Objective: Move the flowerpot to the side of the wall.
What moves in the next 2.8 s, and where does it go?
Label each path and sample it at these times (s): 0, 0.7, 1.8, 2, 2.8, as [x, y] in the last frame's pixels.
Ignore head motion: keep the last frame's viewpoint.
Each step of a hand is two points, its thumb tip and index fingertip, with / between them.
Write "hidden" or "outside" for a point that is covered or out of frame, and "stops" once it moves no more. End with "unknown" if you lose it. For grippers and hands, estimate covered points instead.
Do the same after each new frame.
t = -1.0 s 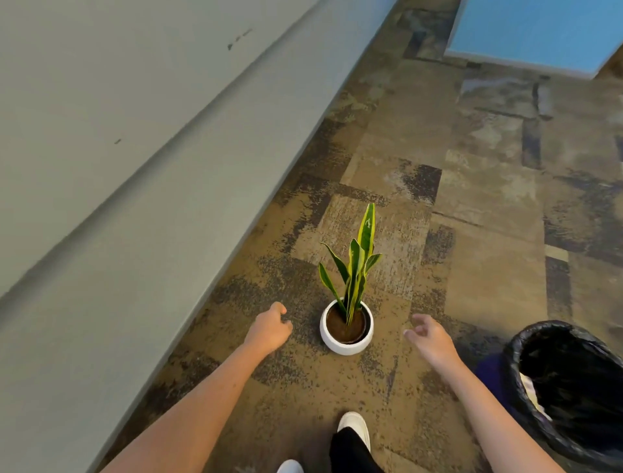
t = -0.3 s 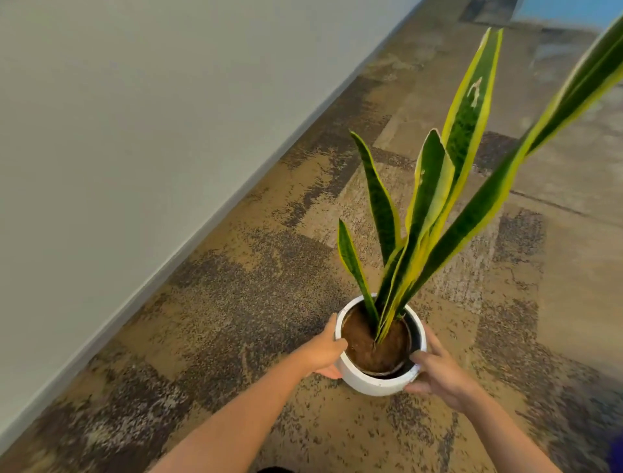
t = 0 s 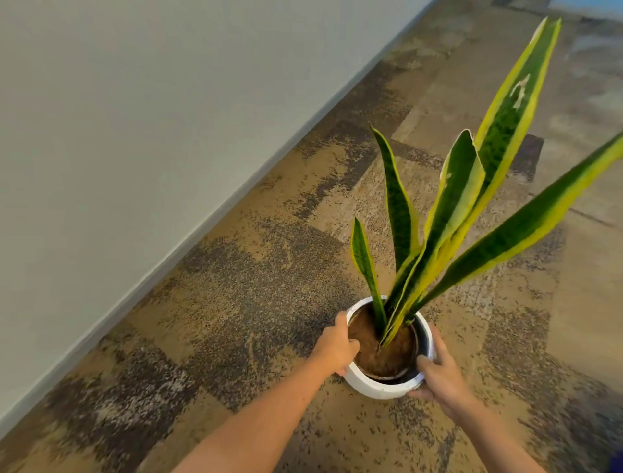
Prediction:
snake plant in white pot: [387, 345] [394, 294] [228, 254] [218, 254] [203, 239]
left hand: [352, 340]/[345, 312] [337, 288]/[326, 250] [189, 248]/[191, 231] [181, 248]/[184, 232] [165, 238]/[173, 227]
right hand: [418, 361]/[420, 323] [439, 316]/[438, 269] [250, 256]/[259, 231] [239, 255]/[248, 231] [233, 231]/[251, 214]

